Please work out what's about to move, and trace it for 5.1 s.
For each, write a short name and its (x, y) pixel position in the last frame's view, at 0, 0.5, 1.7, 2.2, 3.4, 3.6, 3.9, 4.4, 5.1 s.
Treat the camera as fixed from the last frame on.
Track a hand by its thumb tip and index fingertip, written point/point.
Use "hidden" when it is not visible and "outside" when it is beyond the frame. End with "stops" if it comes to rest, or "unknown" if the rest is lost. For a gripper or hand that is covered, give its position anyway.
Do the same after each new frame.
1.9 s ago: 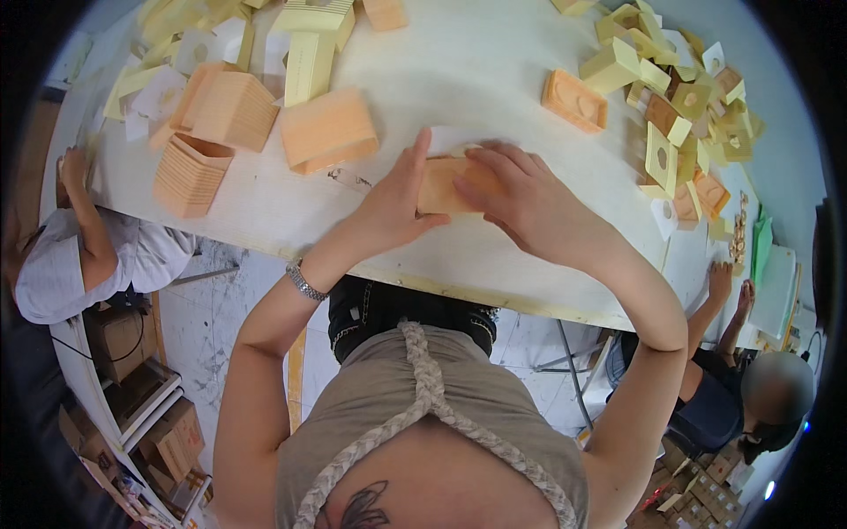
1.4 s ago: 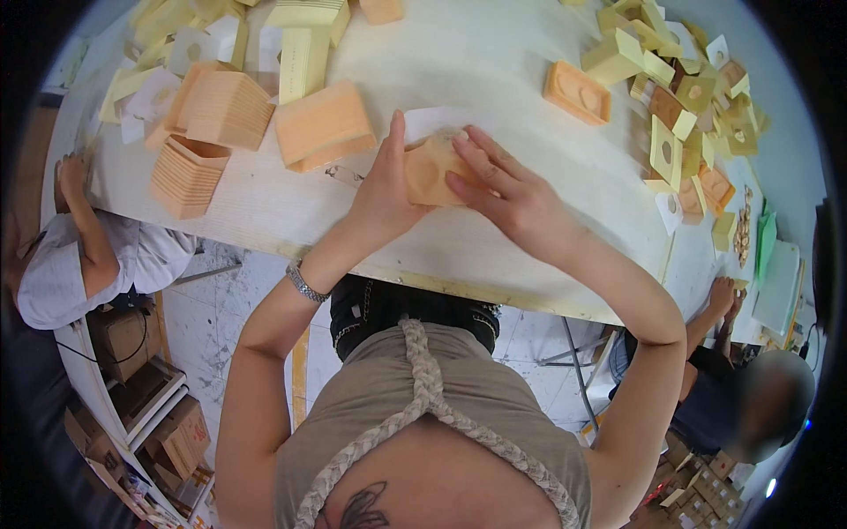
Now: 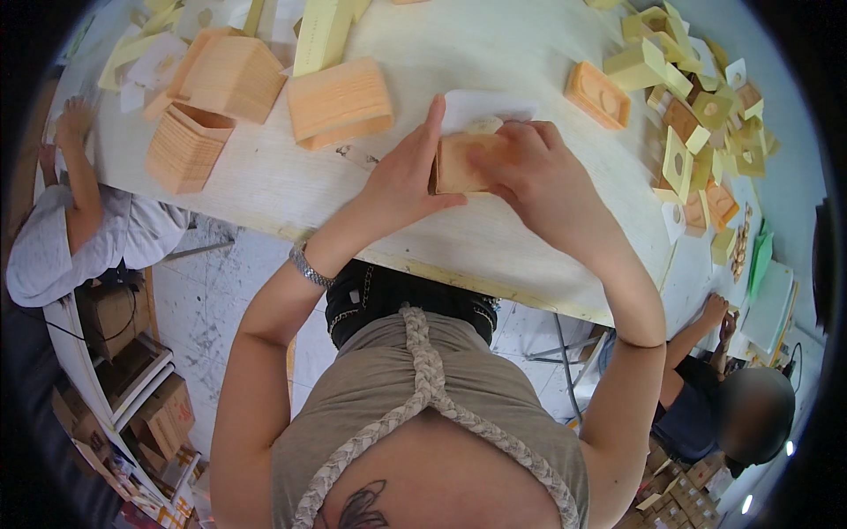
yellow carton with white interior: (476, 127) (481, 129) (490, 143) (495, 150) (536, 137) (776, 132) (776, 132) hidden hidden
orange plastic insert tray: (474, 163) (480, 161) (486, 172) (488, 174) (532, 149) (779, 127) (779, 127) hidden hidden
yellow carton with white interior: (322, 36) (322, 36) (322, 36) (322, 36) (322, 36) outside (469, 107) (477, 110) (471, 148)
orange plastic insert tray: hidden hidden hidden hidden hidden hidden (582, 88) (538, 152) (479, 154)
left hand: (463, 206)/(428, 94) (463, 209)/(433, 94) (459, 206)/(440, 102) (457, 205)/(439, 104) (361, 50)/(327, 5) (335, 28)/(319, 2) (452, 153)/(470, 137) (463, 152)/(428, 53) (455, 188)/(435, 81)
right hand: (502, 181)/(482, 157) (509, 182)/(486, 149) (475, 211)/(457, 181) (499, 229)/(490, 198) (546, 184)/(545, 172) (623, 121)/(634, 108) (577, 114)/(585, 108) (522, 215)/(519, 213) (495, 182)/(481, 161)

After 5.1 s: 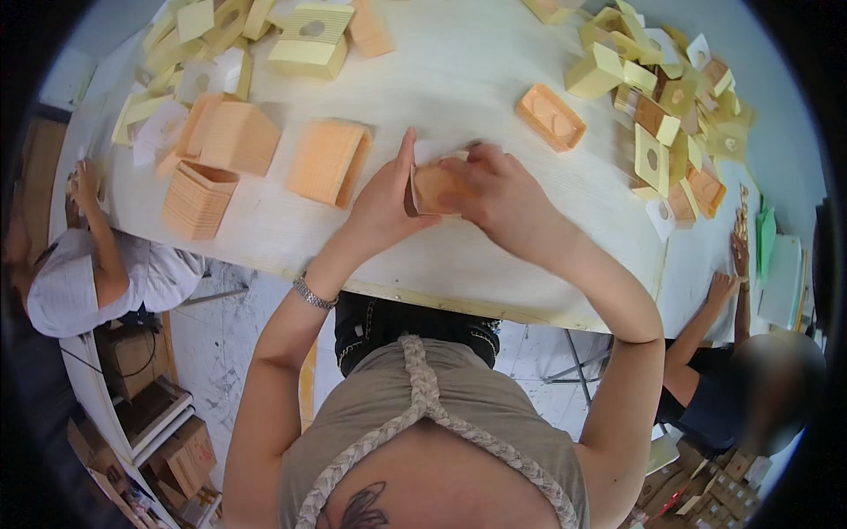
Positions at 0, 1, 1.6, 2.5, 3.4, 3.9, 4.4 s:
yellow carton with white interior: (437, 183) (436, 163) (439, 167) (446, 177) (728, 56) stops
orange plastic insert tray: (447, 186) (438, 176) (442, 181) (444, 190) (727, 60) stops
yellow carton with white interior: (311, 40) (311, 40) (311, 40) (311, 40) (307, 34) (426, 141) (446, 160)
orange plastic insert tray: hidden hidden hidden hidden hidden (523, 124) (521, 141)
short stack of orange trays: (551, 118) (551, 118) (551, 118) (551, 118) (551, 118) (524, 126) (523, 144)
left hand: (437, 221)/(405, 126) (436, 209)/(414, 126) (439, 216)/(424, 132) (440, 217)/(416, 133) (337, 60)/(293, 20) (433, 180)/(409, 101) (458, 203)/(393, 130)
right hand: (468, 210)/(452, 193) (490, 205)/(473, 189) (500, 208)/(496, 199) (477, 209)/(474, 205) (629, 108)/(656, 92) (538, 153)/(538, 144) (516, 179)/(525, 168)

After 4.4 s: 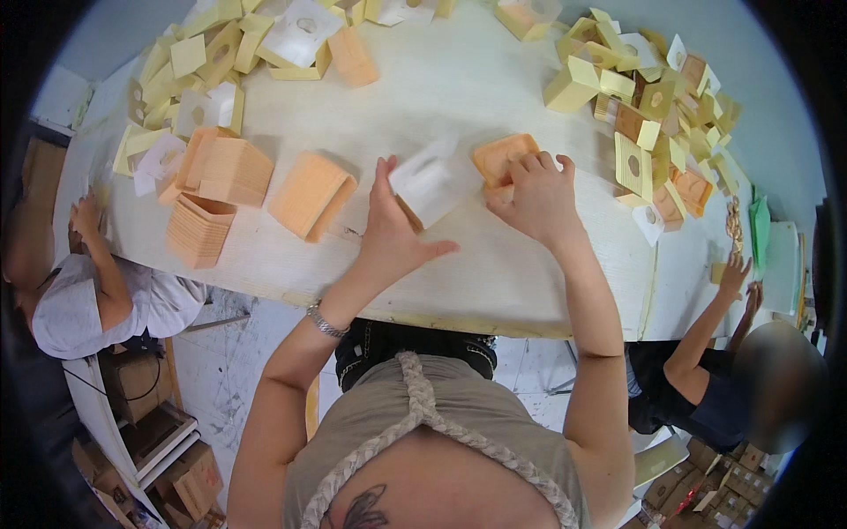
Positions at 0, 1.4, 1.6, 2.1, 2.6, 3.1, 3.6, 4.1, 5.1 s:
yellow carton with white interior: (431, 183) (436, 161) (434, 158) (410, 197) (427, 194) (428, 196) (434, 197) stops
orange plastic insert tray: (506, 159) (556, 166) (552, 151) (472, 270) (436, 212) stops
short stack of orange trays: (507, 161) (556, 169) (548, 155) stops
left hand: (446, 223)/(381, 156) (438, 184)/(404, 127) (426, 144)/(383, 103) (417, 228)/(373, 165) (422, 244)/(393, 166) (420, 243)/(401, 171) (427, 243)/(406, 174) (428, 246)/(407, 181) (355, 179)/(331, 130)
right hand: (502, 196)/(511, 185) (547, 203)/(557, 198) (558, 182)/(572, 174) (497, 263)/(510, 219) (466, 232)/(445, 208) (470, 228)/(448, 209) (478, 219)/(465, 193) (485, 217)/(475, 203) (456, 235)/(454, 229)

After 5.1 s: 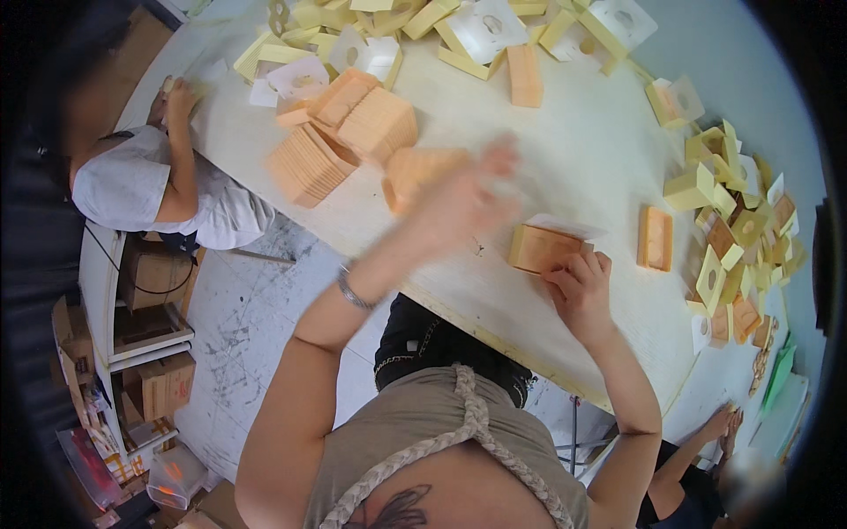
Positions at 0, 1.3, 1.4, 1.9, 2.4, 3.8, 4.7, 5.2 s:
yellow carton with white interior: (364, 58) (543, 221) (541, 221) (534, 217) (535, 208) (540, 220) stops
orange plastic insert tray: hidden (649, 221) (661, 225) (551, 251) (577, 305) (537, 235) stops
left hand: (501, 195)/(495, 138) (535, 221)/(514, 162) (534, 254)/(504, 168) (516, 251)/(510, 173) (515, 245)/(502, 170) (514, 260)/(515, 191) stops
right hand: (554, 281)/(557, 275) (641, 249)/(653, 254) (643, 253)/(655, 255) (560, 305)/(586, 261) (575, 305)/(599, 246) (569, 270)/(560, 246) (564, 268)/(564, 241) (555, 274)/(561, 265)

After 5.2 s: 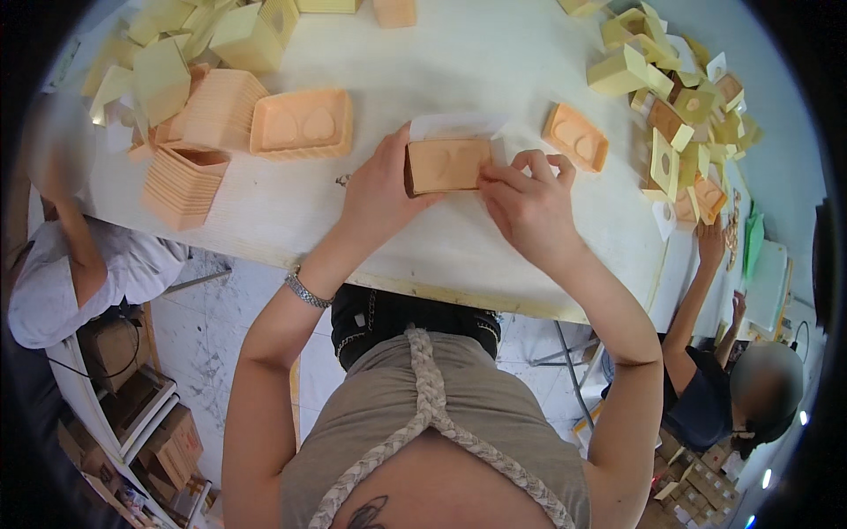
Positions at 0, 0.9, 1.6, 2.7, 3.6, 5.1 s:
yellow carton with white interior: (451, 151) (734, 59) hidden hidden hidden hidden
yellow carton with white interior: (161, 79) (169, 65) (428, 163) (472, 205) (470, 177) (465, 168)
orange plastic insert tray: hidden (575, 133) (559, 167) (485, 200) (468, 193) (467, 179)
left hand: (440, 199)/(410, 123) (171, 58)/(124, 48) (359, 119)/(387, 114) (427, 201)/(424, 151) (446, 224)/(431, 150) (446, 209)/(417, 147)
right hand: (484, 201)/(488, 189) (561, 157)/(568, 152) (566, 175)/(571, 152) (501, 231)/(484, 188) (503, 229)/(481, 203) (497, 212)/(500, 205)

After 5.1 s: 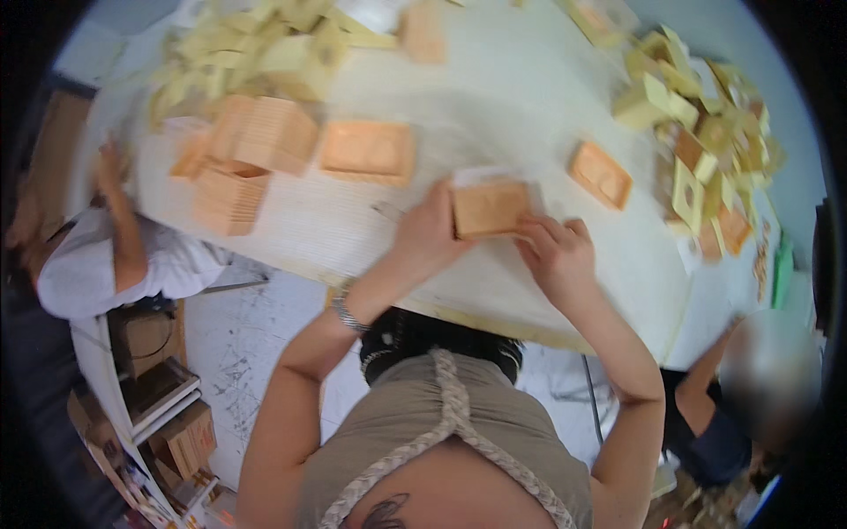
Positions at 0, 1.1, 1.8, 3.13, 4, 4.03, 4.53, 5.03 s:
yellow carton with white interior: (304, 61) (471, 191) (482, 202) (513, 193) (508, 186) (510, 187) (509, 188) (511, 199)
orange plastic insert tray: hidden (582, 161) (566, 249) (512, 206) (503, 197) (505, 197) (505, 199) (514, 204)
left hand: (471, 237)/(445, 178) (503, 245)/(485, 185) (445, 209)/(433, 155) (490, 234)/(478, 172) (487, 226)/(469, 172) (488, 226)/(469, 173) (490, 228)/(474, 173) (424, 188)/(429, 135)
right hand: (518, 241)/(521, 234) (587, 190)/(599, 185) (555, 284)/(560, 245) (555, 235)/(546, 219) (532, 237)/(534, 214) (532, 240)/(533, 217) (535, 226)/(534, 195) (498, 236)/(488, 224)

